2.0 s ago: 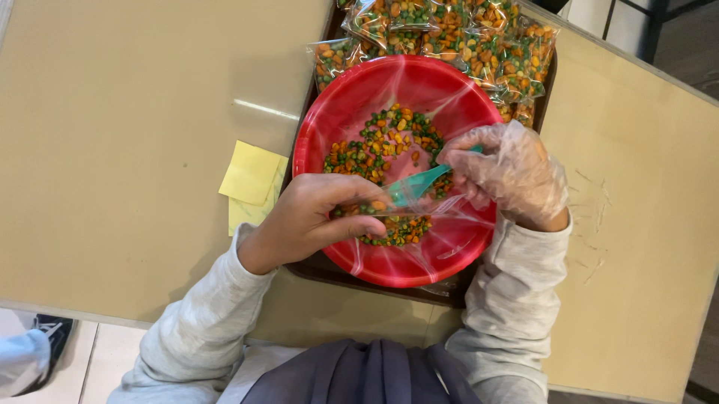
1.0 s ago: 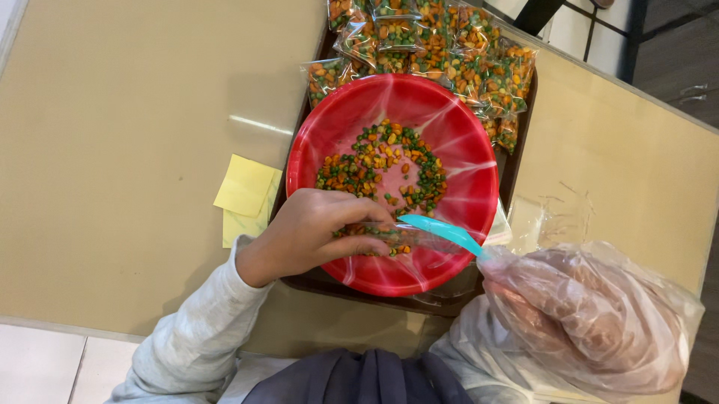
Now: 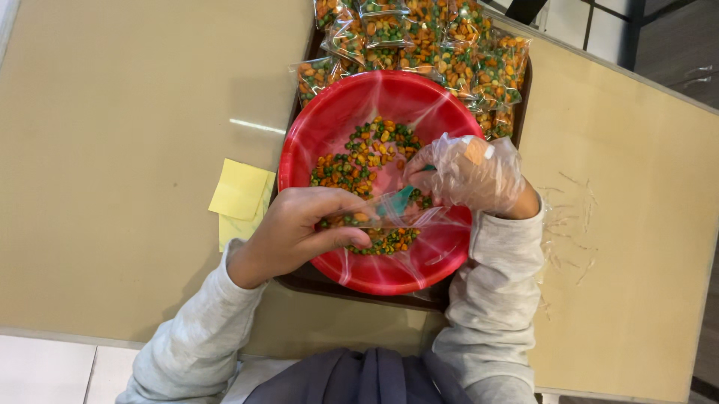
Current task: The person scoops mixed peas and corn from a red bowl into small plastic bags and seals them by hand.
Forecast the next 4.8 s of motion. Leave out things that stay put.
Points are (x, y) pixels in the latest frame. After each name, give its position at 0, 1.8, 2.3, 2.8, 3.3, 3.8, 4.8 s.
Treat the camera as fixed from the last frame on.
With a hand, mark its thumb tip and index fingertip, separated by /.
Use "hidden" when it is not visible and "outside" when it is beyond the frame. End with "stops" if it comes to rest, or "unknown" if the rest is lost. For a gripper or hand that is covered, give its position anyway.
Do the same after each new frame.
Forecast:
teal plastic spoon: (404, 195) (539, 225) (453, 130) (408, 125) (406, 155) (374, 158) (385, 185)
small clear plastic bag: (371, 215) (381, 212) (370, 209) (361, 210) (360, 212) (351, 211) (355, 211)
left hand: (368, 237)/(372, 216) (372, 240)/(369, 211) (365, 230)/(347, 226) (365, 232)/(367, 213) (362, 230)/(366, 213) (351, 227)/(339, 224) (358, 228)/(362, 210)
right hand: (421, 177)/(413, 165) (543, 330)/(544, 269) (518, 190)/(500, 167) (440, 155)/(420, 146) (415, 159)/(401, 157) (418, 170)/(406, 154) (393, 185)/(387, 178)

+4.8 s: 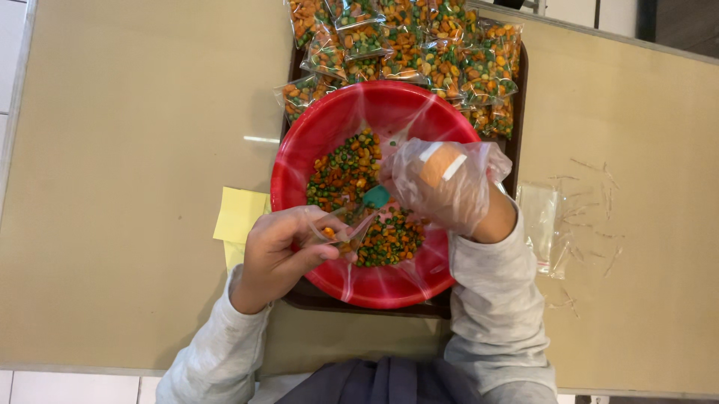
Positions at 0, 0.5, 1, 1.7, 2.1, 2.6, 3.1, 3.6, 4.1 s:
teal plastic spoon: (380, 195) (407, 182) (465, 209) (418, 150) (415, 165) (397, 156) (400, 159) (466, 148) (405, 231)
small clear plastic bag: (339, 231) (342, 227) (362, 227) (367, 227) (368, 230) (364, 232) (365, 229) (363, 226) (363, 238)
left hand: (343, 248)/(348, 229) (344, 249)/(347, 227) (366, 258)/(359, 227) (363, 250)/(361, 229) (361, 248)/(360, 227) (363, 250)/(361, 231) (359, 248)/(358, 230) (360, 254)/(359, 227) (364, 259)/(359, 232)
right hand: (388, 195)/(382, 187) (417, 158)/(416, 155) (497, 208)/(494, 194) (457, 147)/(457, 145) (419, 158)/(423, 151) (408, 151)/(408, 150) (406, 146)/(407, 140) (485, 139)/(475, 133) (448, 264)/(429, 229)

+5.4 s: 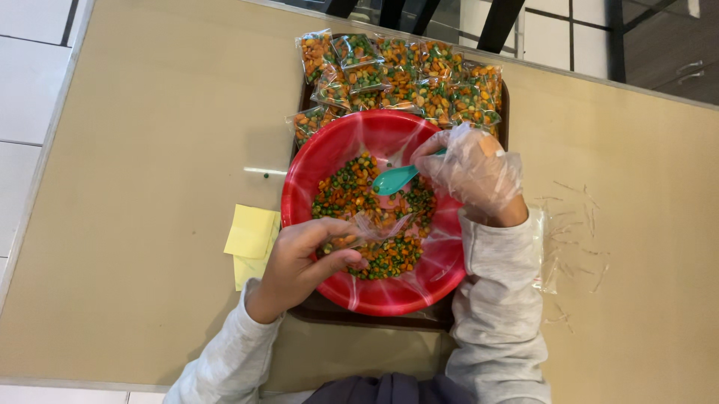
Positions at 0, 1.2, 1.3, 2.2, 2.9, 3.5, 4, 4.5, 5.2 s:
teal plastic spoon: (406, 173) (412, 176) (410, 181) (399, 183) (379, 185) (386, 194) (435, 163) (408, 210) (425, 186)
right hand: (413, 165)/(411, 161) (439, 169)/(439, 171) (439, 168)/(439, 175) (406, 170)/(403, 164) (389, 177)/(390, 173) (390, 175)/(391, 169) (458, 152)/(451, 147) (448, 222)/(429, 193) (458, 175)/(455, 177)

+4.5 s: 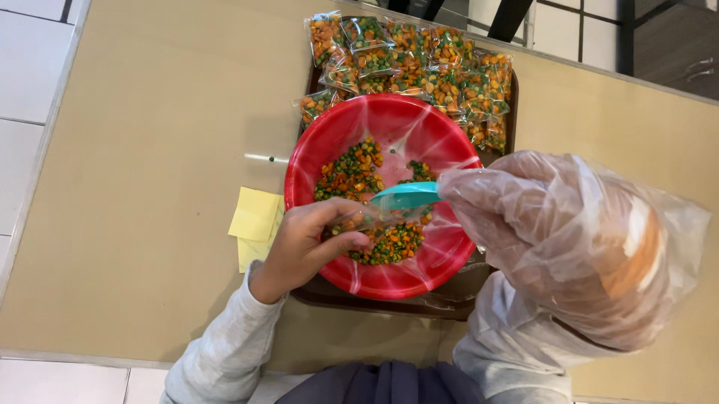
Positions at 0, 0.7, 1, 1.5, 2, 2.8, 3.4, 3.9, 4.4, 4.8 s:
teal plastic spoon: (422, 193) (431, 175) (413, 185) (414, 180) (469, 154) (422, 165) (412, 172) (396, 186) (397, 182) (437, 160)
right hand: (461, 205)/(444, 176) (466, 165)/(462, 167) (427, 176)/(430, 177) (426, 159)/(420, 157) (505, 136)/(491, 131) (469, 162)/(447, 156) (420, 161)/(417, 160) (412, 175)/(401, 165) (405, 166)/(403, 157) (459, 145)/(448, 143)

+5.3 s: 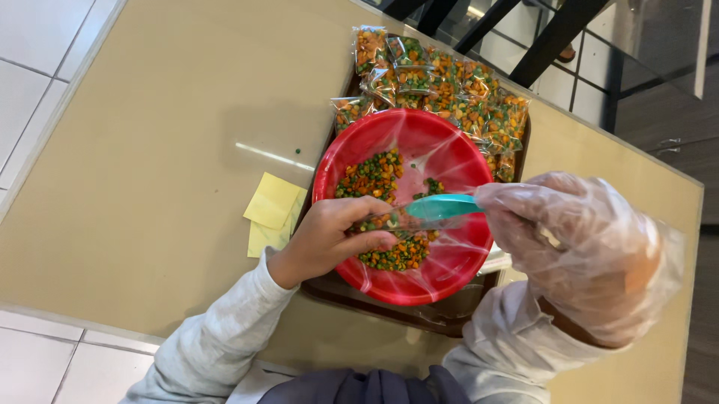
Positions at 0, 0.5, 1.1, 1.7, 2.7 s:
teal plastic spoon: (458, 204) (443, 208) (429, 213) (502, 177) (430, 199)
right hand: (489, 202)/(482, 190) (465, 206)/(457, 188) (435, 207)/(432, 192) (521, 165)/(517, 158) (444, 195)/(439, 188)

